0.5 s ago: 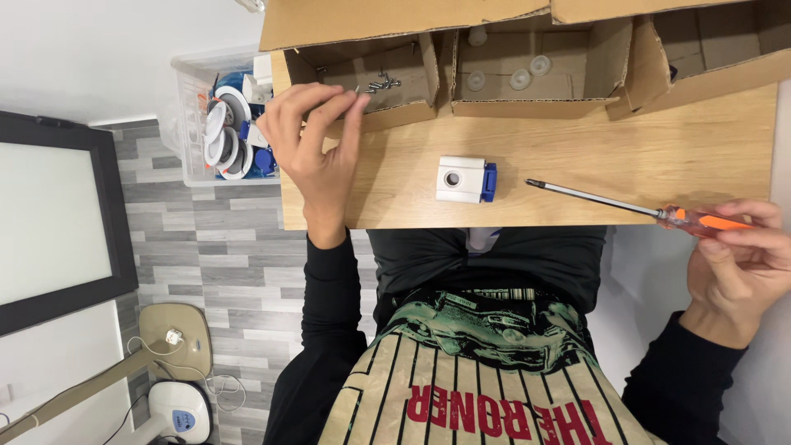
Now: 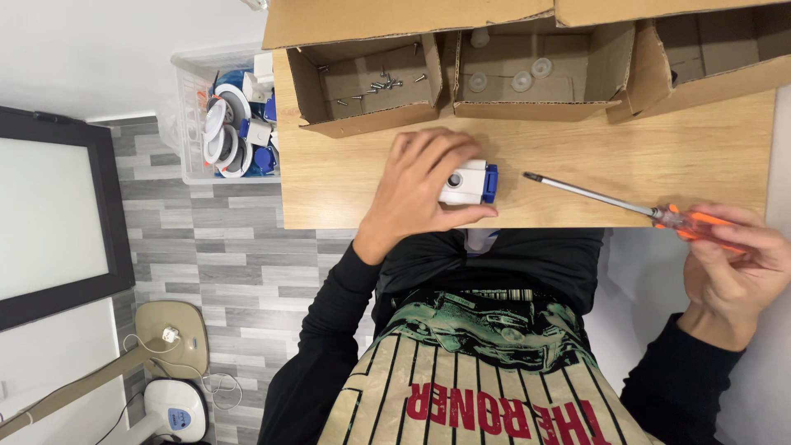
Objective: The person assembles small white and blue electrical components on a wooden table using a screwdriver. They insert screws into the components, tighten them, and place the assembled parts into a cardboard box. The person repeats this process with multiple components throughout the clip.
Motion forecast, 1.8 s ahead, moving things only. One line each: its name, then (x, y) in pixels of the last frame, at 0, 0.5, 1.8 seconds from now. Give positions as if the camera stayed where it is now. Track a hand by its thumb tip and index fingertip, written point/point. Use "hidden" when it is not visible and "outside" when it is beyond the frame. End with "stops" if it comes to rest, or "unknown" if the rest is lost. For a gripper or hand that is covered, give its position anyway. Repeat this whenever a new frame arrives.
orange-handled screwdriver: (653, 214) (648, 215) (610, 214)
left hand: (498, 215)/(477, 151) (496, 200)/(480, 168) (500, 207)/(494, 164)
right hand: (699, 245)/(721, 232) (728, 231)/(732, 217) (663, 219)/(655, 205)

